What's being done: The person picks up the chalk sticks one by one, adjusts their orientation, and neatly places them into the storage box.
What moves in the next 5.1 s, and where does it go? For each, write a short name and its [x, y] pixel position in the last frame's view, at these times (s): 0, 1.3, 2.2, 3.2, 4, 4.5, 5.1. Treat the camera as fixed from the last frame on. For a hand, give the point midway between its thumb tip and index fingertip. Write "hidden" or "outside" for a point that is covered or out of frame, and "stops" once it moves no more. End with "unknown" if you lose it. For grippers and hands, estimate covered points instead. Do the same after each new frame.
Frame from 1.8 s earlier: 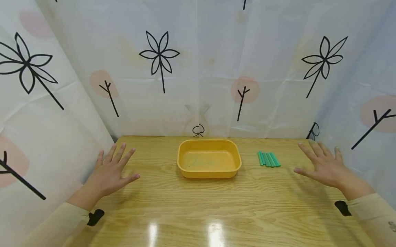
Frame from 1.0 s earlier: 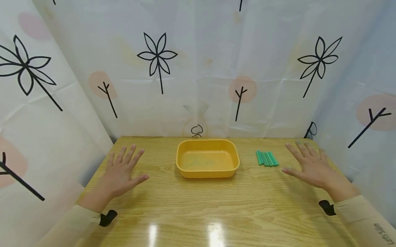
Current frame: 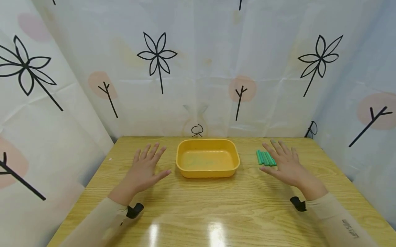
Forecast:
left hand: [167, 159] [184, 150] [185, 156] [184, 158] unknown
right hand: [262, 155] [234, 150] [227, 156] unknown

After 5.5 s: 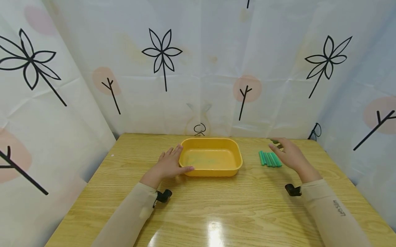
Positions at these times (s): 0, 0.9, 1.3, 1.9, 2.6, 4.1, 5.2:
green chalk stick: [277, 159] [277, 159] [277, 159] [277, 159] [279, 159] [284, 155] [262, 138]
right hand: [270, 142] [275, 148] [276, 153] [274, 154] [276, 156] [280, 150] [259, 133]

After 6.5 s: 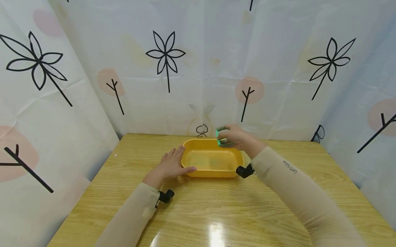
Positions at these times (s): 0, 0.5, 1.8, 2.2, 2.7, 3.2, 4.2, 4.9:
green chalk stick: [218, 138] [207, 146] [189, 160] stops
right hand: [215, 134] [204, 143] [197, 156] [198, 156] [200, 157] [206, 153] [228, 141] [252, 137]

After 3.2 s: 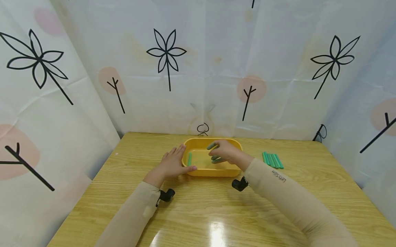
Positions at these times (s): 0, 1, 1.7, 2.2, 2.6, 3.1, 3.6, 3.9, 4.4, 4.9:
right hand: [207, 152] [230, 140] [253, 137] [267, 140] [272, 145] [278, 150] [280, 154] [280, 156] [280, 159] [280, 159]

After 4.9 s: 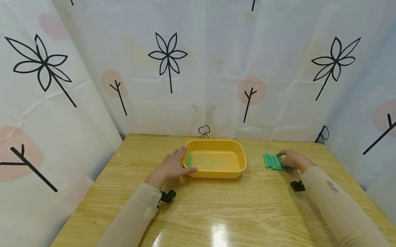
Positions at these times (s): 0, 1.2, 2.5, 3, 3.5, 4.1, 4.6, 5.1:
green chalk stick: [282, 163] [277, 150] [233, 137] [217, 142] [208, 150] [203, 157] [203, 159] [192, 161]
right hand: [281, 161] [275, 146] [231, 132] [215, 139] [206, 148] [202, 154] stops

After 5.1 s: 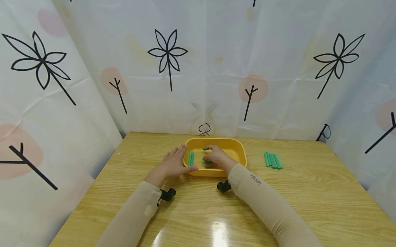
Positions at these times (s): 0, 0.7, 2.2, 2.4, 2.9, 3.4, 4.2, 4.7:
right hand: [201, 154] [206, 152] [250, 136] [259, 135] [272, 138] [280, 145] [280, 155] [278, 158]

